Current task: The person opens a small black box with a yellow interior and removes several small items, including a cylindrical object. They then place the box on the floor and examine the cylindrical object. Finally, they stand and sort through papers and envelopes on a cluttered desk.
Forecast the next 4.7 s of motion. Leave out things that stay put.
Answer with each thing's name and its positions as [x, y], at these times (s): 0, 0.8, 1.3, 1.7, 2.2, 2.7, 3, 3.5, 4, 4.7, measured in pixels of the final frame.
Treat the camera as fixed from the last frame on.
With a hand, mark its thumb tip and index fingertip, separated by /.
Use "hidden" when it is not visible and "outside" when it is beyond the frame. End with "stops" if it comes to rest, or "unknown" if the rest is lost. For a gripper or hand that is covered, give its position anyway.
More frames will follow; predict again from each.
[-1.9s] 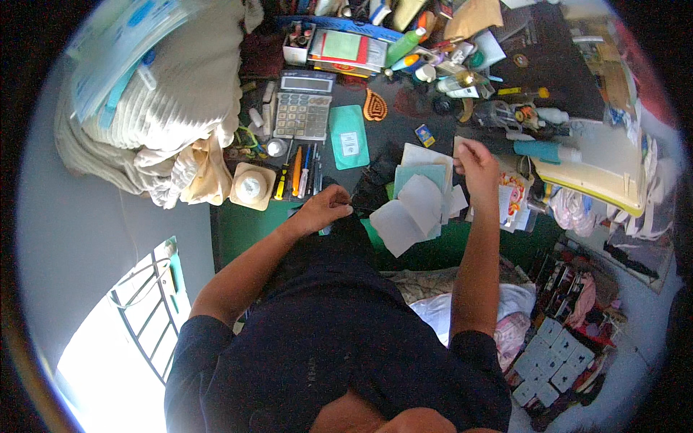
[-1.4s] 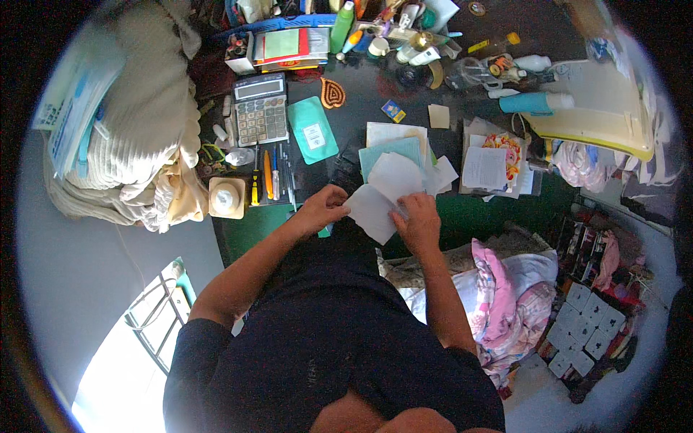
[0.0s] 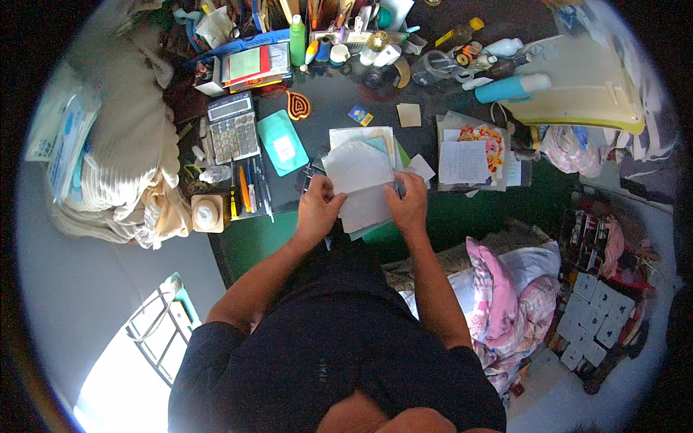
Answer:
stack of folded white, teal and beige papers: [362, 184] [342, 187] [332, 176] [344, 159] [316, 163] [347, 193] [400, 194] [435, 204] [443, 198] [432, 203]
left hand: [342, 196]/[327, 187] [324, 189]/[318, 186] [312, 176]/[305, 167] [327, 155]/[314, 152] [297, 165]/[285, 150] [337, 197]/[329, 179] [384, 193]/[373, 175] [423, 199]/[416, 178] [429, 193]/[420, 167] [419, 202]/[413, 173]
right hand: [385, 188]/[397, 173] [364, 201]/[375, 180] [418, 216]/[423, 207] [439, 227]/[441, 221] [426, 222]/[427, 211] [417, 216]/[409, 198] [432, 215]/[420, 207] [461, 203]/[448, 197] [455, 203]/[453, 190] [440, 212]/[435, 203]

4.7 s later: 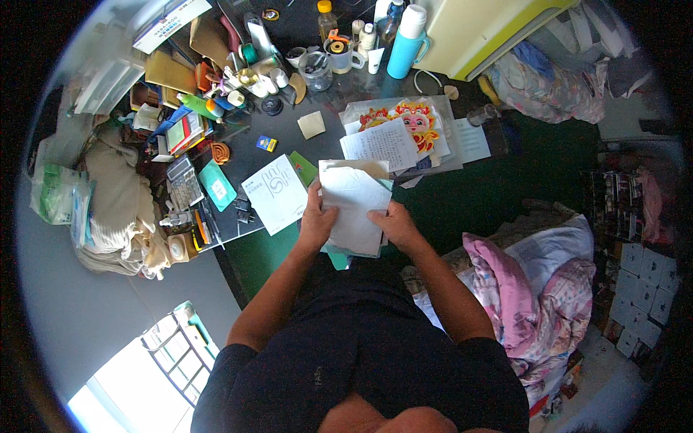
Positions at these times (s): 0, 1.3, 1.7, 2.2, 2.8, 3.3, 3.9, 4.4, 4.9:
stack of folded white, teal and beige papers: [354, 207] [386, 151] [392, 146] stops
left hand: [335, 209]/[324, 181] [323, 219]/[321, 207] [322, 221]/[320, 211] [322, 222]/[320, 212] [323, 226]/[323, 218] [279, 228]/[286, 228] [272, 225]/[278, 223] [267, 224]/[272, 224] [274, 226]/[277, 223]
right hand: [368, 214]/[367, 206] [386, 169]/[388, 172] [401, 163]/[399, 166] [404, 164]/[401, 172] [394, 161]/[392, 140] [395, 158]/[396, 136] [339, 210]/[342, 208] [336, 197]/[339, 199] [341, 186]/[346, 191]

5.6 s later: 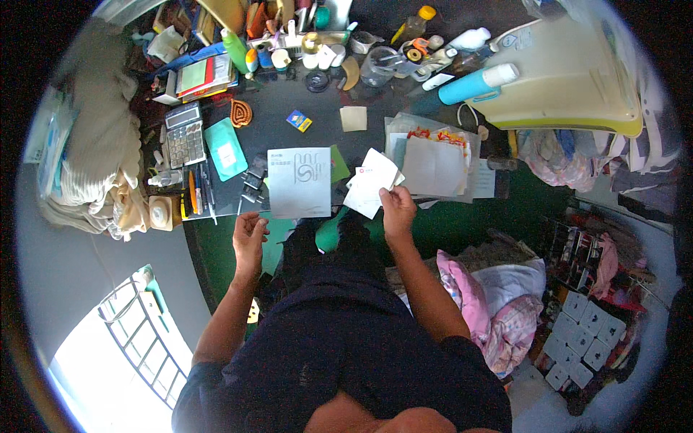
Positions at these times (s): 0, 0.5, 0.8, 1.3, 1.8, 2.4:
stack of folded white, teal and beige papers: [433, 166] [433, 166] [424, 163] [427, 156] stops
bunch of small white paper slips: [372, 183] [462, 192] [466, 196] [473, 194] [451, 194] [435, 185]
left hand: [263, 222]/[259, 216] [412, 205]/[418, 182] [420, 201]/[431, 173] [418, 180]/[421, 157] [417, 168]/[418, 152] [409, 177]/[421, 158]
right hand: [379, 192]/[384, 193] [466, 199]/[465, 196] [468, 206]/[466, 203] [475, 203]/[471, 201] [451, 201]/[450, 202] [437, 186]/[436, 188]

